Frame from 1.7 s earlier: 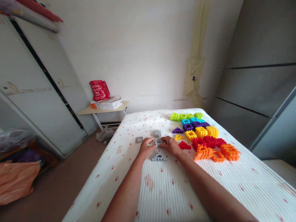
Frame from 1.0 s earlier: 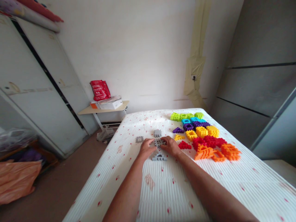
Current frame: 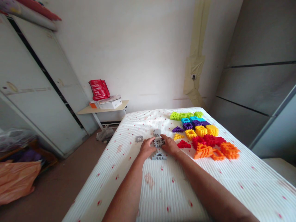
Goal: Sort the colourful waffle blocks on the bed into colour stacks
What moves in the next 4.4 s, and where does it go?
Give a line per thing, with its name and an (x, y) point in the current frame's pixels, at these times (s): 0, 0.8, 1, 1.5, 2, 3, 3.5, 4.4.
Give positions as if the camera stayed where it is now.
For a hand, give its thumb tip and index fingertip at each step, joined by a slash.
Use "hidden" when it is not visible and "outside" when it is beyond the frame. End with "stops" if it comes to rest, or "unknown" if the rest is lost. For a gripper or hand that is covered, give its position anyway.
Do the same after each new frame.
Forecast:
grey square waffle block: (139, 139) (139, 139) (139, 139) (139, 139) (139, 139) (139, 139) (139, 139) (152, 139)
left hand: (155, 149)/(154, 137) (155, 149)/(155, 139) (155, 149)/(155, 139) (148, 152)/(154, 145) (149, 153)/(155, 146) (149, 153)/(154, 143) (143, 143)/(139, 139) (146, 140)/(145, 139)
right hand: (164, 146)/(160, 136) (162, 148)/(160, 138) (161, 148)/(159, 139) (167, 147)/(163, 142) (167, 147)/(163, 146) (166, 146)/(163, 145) (168, 146)/(163, 143) (159, 143)/(157, 139)

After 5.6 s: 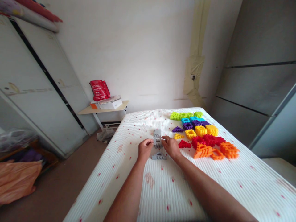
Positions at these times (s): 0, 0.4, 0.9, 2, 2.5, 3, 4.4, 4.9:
bunch of purple waffle blocks: (195, 125) (195, 125) (195, 125) (195, 125) (195, 125) (195, 125) (179, 125) (168, 123)
left hand: (152, 143)/(154, 142) (153, 144)/(154, 143) (152, 144)/(154, 143) (135, 143)/(132, 141) (135, 142)/(133, 141) (137, 142)/(135, 141) (176, 131)/(175, 124) (166, 127)/(166, 122)
right hand: (163, 140)/(162, 138) (164, 141)/(162, 139) (164, 142)/(162, 141) (195, 188)/(185, 177) outside (266, 142)/(267, 142) (188, 127)/(185, 120) (171, 126)/(170, 120)

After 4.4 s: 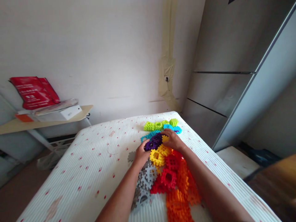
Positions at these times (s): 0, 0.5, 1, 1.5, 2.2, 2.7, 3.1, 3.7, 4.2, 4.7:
bunch of purple waffle blocks: (154, 142) (139, 145) (132, 159) (139, 155) (139, 155) (139, 155) (139, 155) hidden hidden hidden
bunch of light blue waffle blocks: (165, 129) (165, 129) (165, 129) (159, 133) (156, 134) (148, 144) (147, 153) stops
bunch of lime green waffle blocks: (160, 125) (160, 125) (160, 125) (160, 125) (160, 125) (160, 125) (160, 125) (159, 127) (156, 130) (152, 132)
left hand: (151, 150)/(149, 140) (136, 152)/(136, 143) (133, 157)/(135, 150) (155, 139)/(150, 133) (152, 139)/(152, 133) (143, 141)/(146, 138) (142, 144)/(147, 143) (153, 130)/(149, 119) (147, 136)/(150, 128) (148, 137)/(148, 127)
right hand: (165, 143)/(160, 134) (143, 149)/(142, 140) (173, 125)/(175, 123) (164, 129)/(169, 129) (157, 136)/(158, 130) (152, 144)/(150, 134) (169, 118)/(171, 116) (163, 120)/(166, 121) (159, 126)/(160, 122) (155, 129)/(154, 128)

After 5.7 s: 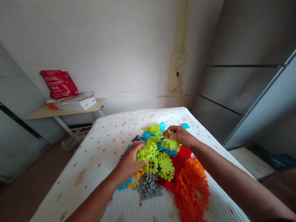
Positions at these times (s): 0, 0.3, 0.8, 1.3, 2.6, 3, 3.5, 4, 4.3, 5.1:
bunch of lime green waffle blocks: (156, 151) (157, 159) (151, 171) (148, 167) hidden hidden hidden hidden hidden hidden
bunch of orange waffle blocks: (192, 187) (192, 187) (192, 187) (192, 187) (152, 159) (147, 154) (158, 154) (158, 154) (158, 154) hidden
bunch of red waffle blocks: (176, 166) (176, 166) (176, 166) (176, 166) (176, 166) (176, 166) (176, 166) (178, 157) (174, 156) (162, 149)
left hand: (143, 160)/(146, 145) (135, 172)/(146, 155) (137, 196)/(151, 177) outside/(180, 202) (153, 164)/(149, 152) (146, 164)/(137, 146) (164, 173)/(164, 165) (173, 177)/(170, 154) (170, 172)/(169, 150) (164, 162)/(156, 139)
right hand: (165, 137)/(167, 136) (170, 133)/(171, 133) (183, 140)/(181, 138) (208, 209)/(195, 167) (154, 156)/(150, 139) (141, 147)/(141, 131) (196, 156)/(191, 138) (185, 162)/(181, 145) (183, 161)/(178, 146) (161, 155)/(159, 138)

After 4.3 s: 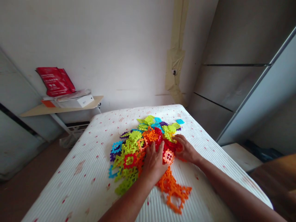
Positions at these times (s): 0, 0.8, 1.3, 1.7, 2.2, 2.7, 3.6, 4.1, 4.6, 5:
bunch of red waffle blocks: (167, 147) (156, 140) (128, 144) (122, 150) (113, 154) hidden hidden hidden hidden hidden
bunch of mixed-colour waffle blocks: hidden hidden hidden hidden (130, 146) (128, 148) (129, 147) (139, 150) (141, 147) (139, 143)
left hand: (163, 162)/(163, 142) (157, 151)/(151, 131) (129, 151)/(120, 134) (121, 156)/(118, 147) (101, 138)/(99, 134) (119, 140)/(118, 134) (119, 142)/(120, 138) (107, 155)/(106, 153) (126, 158)/(117, 148) (129, 153)/(120, 142)
right hand: (176, 152)/(172, 139) (155, 145)/(154, 131) (137, 138)/(135, 127) (148, 143)/(137, 133) (142, 151)/(129, 136) (135, 150)/(127, 134) (133, 143)/(130, 130) (168, 118)/(171, 118) unknown

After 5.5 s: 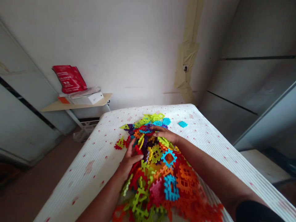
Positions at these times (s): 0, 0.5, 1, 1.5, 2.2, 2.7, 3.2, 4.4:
light blue square waffle block: (183, 124) (183, 124) (183, 124) (183, 124) (181, 124) (175, 123) (169, 123) hidden
bunch of mixed-colour waffle blocks: (146, 141) (142, 137) (150, 141) (152, 160) (148, 140) (146, 131) (138, 135) (135, 149)
left hand: (144, 154)/(136, 138) (142, 151)/(139, 136) (145, 151)/(142, 129) (144, 164)/(146, 150) (124, 125)/(122, 121) (139, 123)/(137, 116) (132, 123)/(135, 121) (121, 143)/(121, 135)
right hand: (153, 135)/(149, 128) (147, 136)/(141, 123) (158, 140)/(150, 122) (163, 166)/(153, 147) (177, 116)/(176, 114) (150, 118)/(151, 114) unknown

